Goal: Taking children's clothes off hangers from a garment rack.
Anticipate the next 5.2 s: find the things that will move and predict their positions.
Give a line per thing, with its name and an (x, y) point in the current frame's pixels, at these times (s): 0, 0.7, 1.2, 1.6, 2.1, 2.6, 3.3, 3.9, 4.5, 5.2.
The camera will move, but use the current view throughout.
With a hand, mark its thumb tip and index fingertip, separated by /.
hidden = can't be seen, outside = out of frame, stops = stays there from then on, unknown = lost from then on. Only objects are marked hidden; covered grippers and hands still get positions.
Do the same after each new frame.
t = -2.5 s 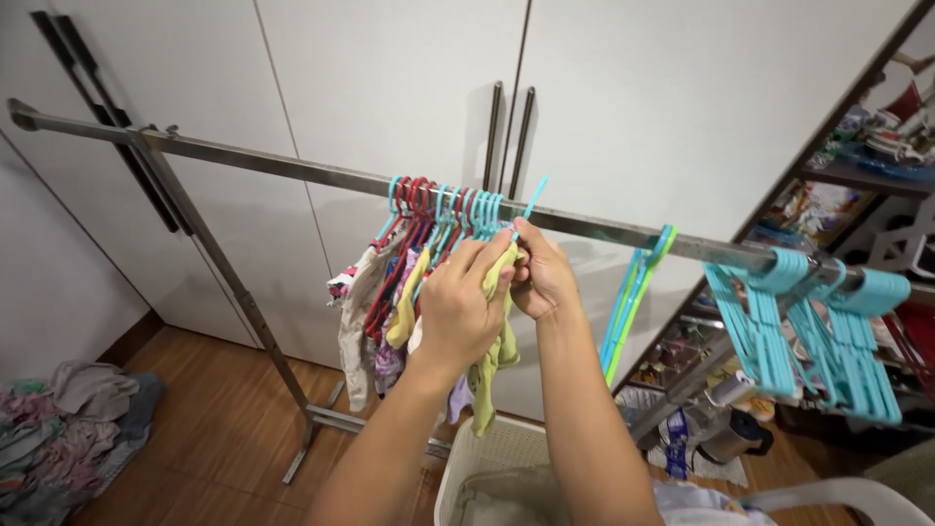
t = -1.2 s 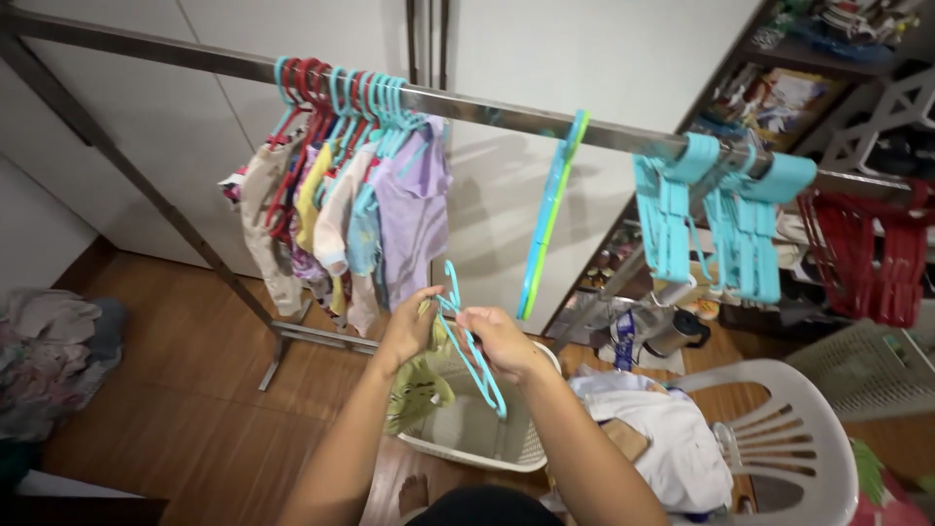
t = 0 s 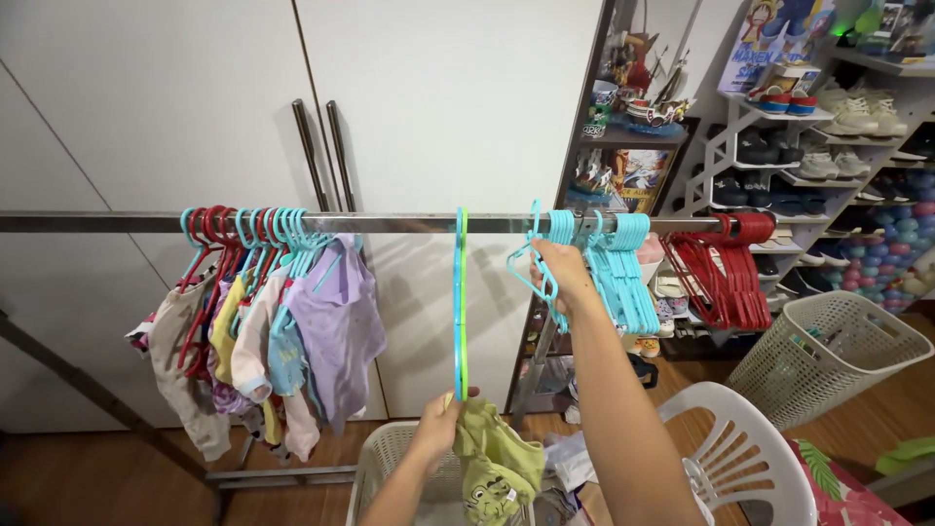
lime green child's shirt: (497, 465) (511, 478) (622, 502) (647, 477) (616, 492) stops
lavender child's top: (339, 324) (339, 324) (339, 324) (339, 324) (339, 324) (339, 324) (339, 324) (339, 324) (340, 366) (332, 367)
small turquoise hanger: (535, 273) (514, 281) stops
small turquoise hanger: (318, 263) hidden hidden hidden hidden hidden hidden (292, 252) (305, 254) (356, 273)
left hand: (460, 396)/(479, 396) (514, 416)/(528, 421) (626, 434)/(635, 438) (621, 425)/(613, 427) (621, 391)/(617, 388) (562, 466)/(560, 453) (335, 377)/(330, 362) (264, 300)/(251, 303) (254, 287)/(243, 293) (261, 343)/(262, 345)
right hand: (533, 239)/(533, 258) (571, 365)/(570, 385) (660, 511)/(659, 496) (718, 525)/(715, 511) (680, 514)/(686, 508) (612, 500)/(638, 480) (371, 429)/(367, 420) (286, 267)/(293, 285) (304, 251)/(311, 278) (370, 242)/(359, 261)

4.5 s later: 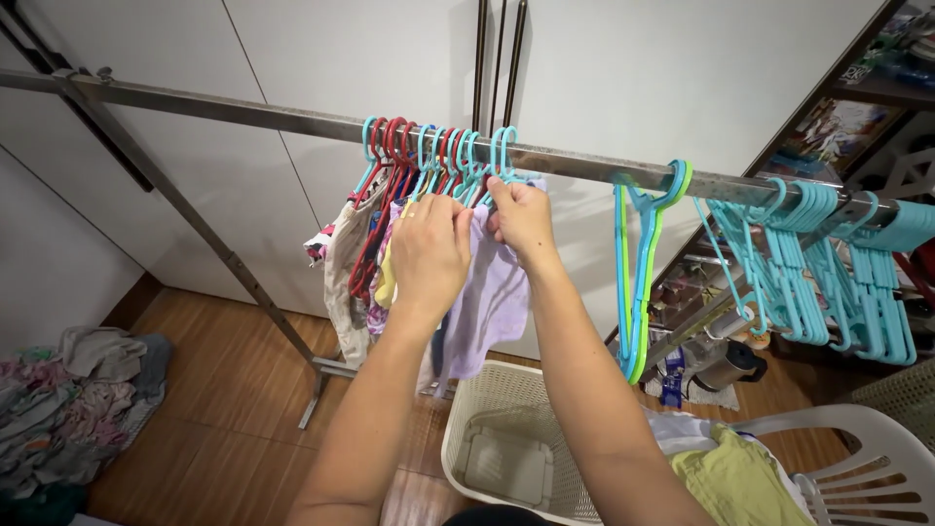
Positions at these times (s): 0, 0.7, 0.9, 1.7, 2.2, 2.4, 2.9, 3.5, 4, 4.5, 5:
lavender child's top: (486, 300) (487, 301) (509, 268) (532, 375) (563, 371) (566, 395) (571, 400) (587, 420) (729, 491) outside (765, 495)
small turquoise hanger: (500, 183) (562, 217) (577, 215) (668, 415) (767, 450) (857, 468) (736, 269) (695, 263) stops
left hand: (470, 212)/(458, 217) (470, 273)/(468, 274) (486, 272)/(484, 271) (552, 276)/(555, 281) (583, 326)/(579, 339) (591, 333)/(585, 343) (599, 346)/(593, 356) (617, 372)/(619, 374) (769, 467)/(758, 452) (744, 468)/(743, 452) (808, 417)/(819, 402)
right hand: (493, 178)/(494, 209) (575, 184)/(562, 203) (587, 168)/(576, 201) (657, 370)/(664, 410) (758, 410)/(772, 452) (855, 419)/(859, 463) (737, 218)/(730, 248) (748, 280)/(732, 306) (756, 502)/(760, 488) outside outside

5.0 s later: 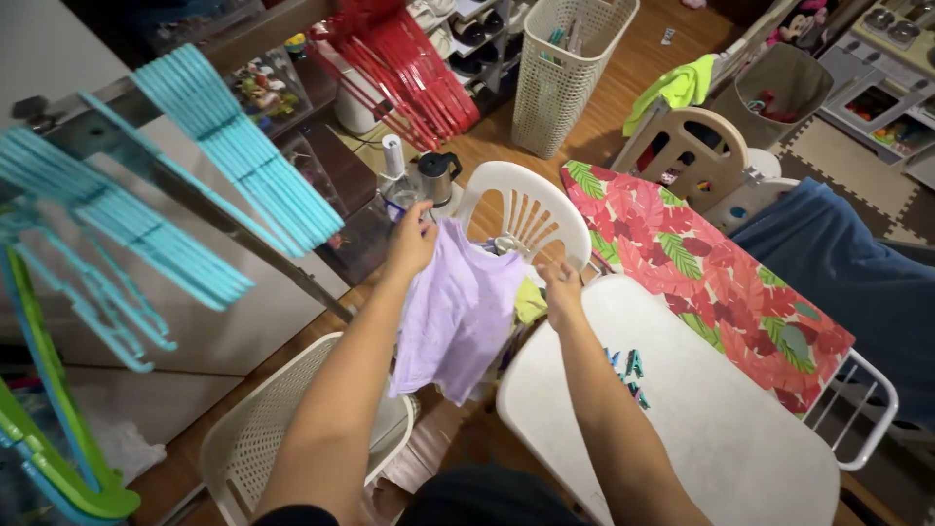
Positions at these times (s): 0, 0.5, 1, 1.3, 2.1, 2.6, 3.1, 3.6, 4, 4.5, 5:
lavender child's top: (453, 314) (445, 342) stops
blue patterned child's shirt: outside outside outside outside outside outside outside outside outside (287, 444) (234, 459)
small turquoise hanger: outside outside outside outside outside outside outside outside (308, 510) (303, 426) (292, 422)
left hand: (435, 225)/(431, 206) (388, 352)/(382, 338) outside outside unknown
right hand: (541, 266)/(561, 261) (439, 346)/(439, 330) outside outside outside outside outside outside (293, 471)/(309, 487) (280, 395)/(308, 405) (273, 403)/(299, 412)

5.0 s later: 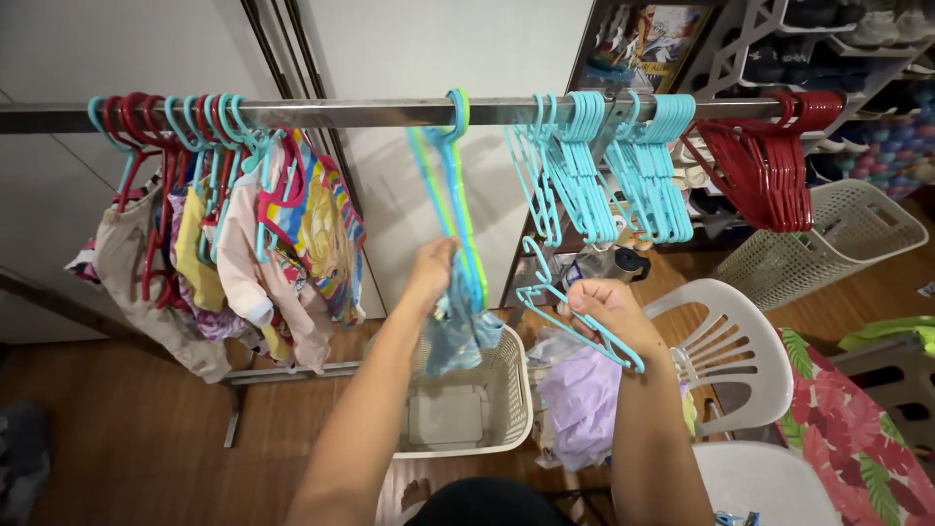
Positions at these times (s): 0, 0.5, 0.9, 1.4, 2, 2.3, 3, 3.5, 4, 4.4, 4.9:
blue patterned child's shirt: (459, 324) (397, 327) (419, 365) (454, 366) (582, 390) (617, 395) (627, 340) (584, 365) stops
colorful striped cartoon top: (318, 226) (318, 226) (318, 226) (318, 226) (318, 226) (318, 226) (318, 226) (318, 226) (318, 226) (279, 257) (298, 277)
small turquoise hanger: (574, 314) (524, 214) (528, 168) (508, 171) stops
small turquoise hanger: (280, 175) (280, 175) (280, 175) (280, 175) (280, 175) (280, 175) (280, 175) (280, 175) (280, 175) (267, 159) (277, 171)
left hand: (453, 239)/(464, 245) (404, 238)/(422, 252) (440, 285)/(445, 293) (505, 329)/(506, 315) (604, 355)/(611, 335) (570, 359)/(581, 349) (593, 353)/(594, 336) (460, 336)/(460, 322) (260, 271)/(231, 243) (238, 217)/(220, 182) (256, 176)/(255, 168)
right hand: (572, 296)/(572, 314) (532, 191)/(523, 208) (540, 131)/(531, 157) (570, 243)/(563, 252) (616, 412)/(623, 402) (660, 437)/(665, 433) (661, 359)/(690, 349) (462, 386)/(461, 368) (305, 267)/(301, 253) (256, 177)/(260, 170) (256, 132)/(261, 155)

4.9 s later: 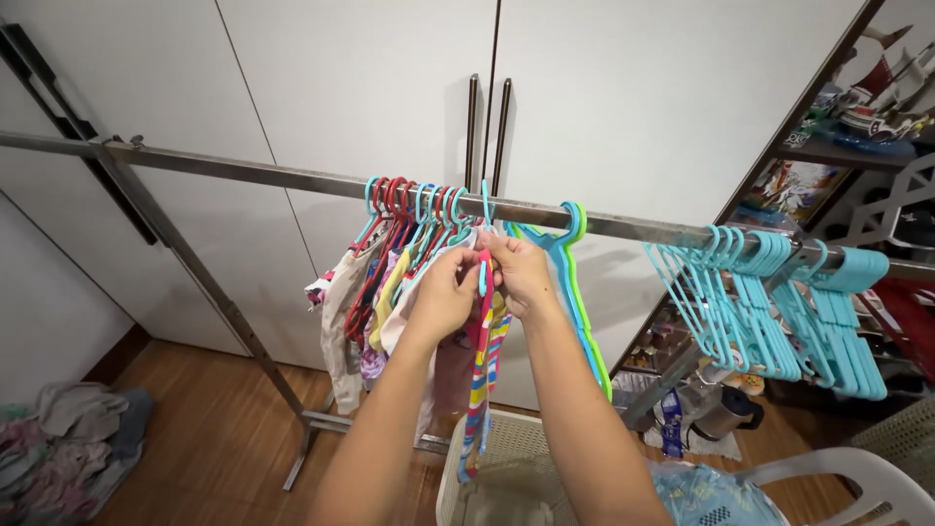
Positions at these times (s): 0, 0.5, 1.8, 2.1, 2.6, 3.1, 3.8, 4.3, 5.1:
colorful striped cartoon top: (485, 358) (473, 350) (492, 356) (496, 375) (504, 380) (503, 356) (497, 353) (474, 361) (474, 444)
small turquoise hanger: (484, 263) (492, 263) (508, 278) (500, 283) (503, 264) (508, 272) (507, 280) (534, 248) (552, 475)
left hand: (480, 267)/(479, 260) (484, 252)/(488, 253) (487, 349)/(487, 340) (503, 335)/(505, 328) (523, 318)/(521, 313) (498, 304)/(482, 291) (490, 348)/(485, 343) (499, 281)/(497, 261) (491, 355)/(490, 356)
right hand: (487, 233)/(483, 249) (494, 238)/(489, 249) (509, 253)/(512, 268) (500, 255)/(499, 267) (496, 259)/(494, 263) (502, 264)/(507, 274) (511, 252)/(510, 265) (545, 214)/(542, 237) (544, 449)/(547, 473)

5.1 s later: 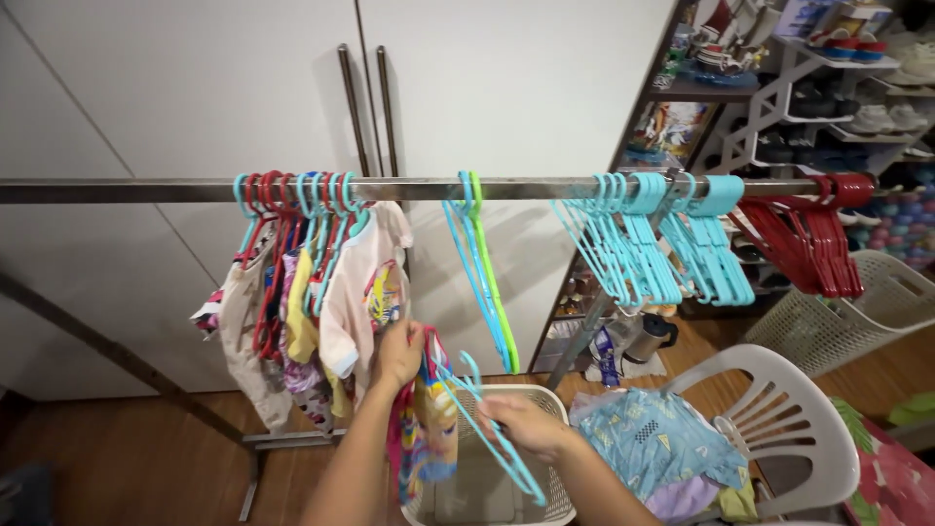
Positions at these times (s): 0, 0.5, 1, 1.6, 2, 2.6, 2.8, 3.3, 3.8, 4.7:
colorful striped cartoon top: (425, 416) (516, 420) (489, 407) (549, 394) (570, 388) (614, 405) (623, 400) (682, 401) (679, 440) (656, 414)
small turquoise hanger: (489, 428) (593, 434) (605, 393) (574, 223) (575, 229) (588, 235) (608, 225) (608, 225) (608, 225) hidden
left hand: (419, 329)/(418, 331) (499, 375)/(496, 380) (499, 361)/(499, 361) (541, 344)/(537, 347) (578, 359)/(577, 359) (618, 372)/(616, 370) (632, 367)/(627, 367) (693, 380)/(689, 379) (663, 392)/(675, 379) (619, 426)/(615, 405)
right hand: (482, 405)/(488, 427) (589, 425)/(579, 441) (606, 386)/(591, 396) (572, 197)/(566, 222) (567, 204)/(566, 227) (573, 212)/(579, 241) (649, 250)/(642, 262) (695, 417)/(693, 384) (710, 471)/(726, 484) (634, 444)/(639, 433)

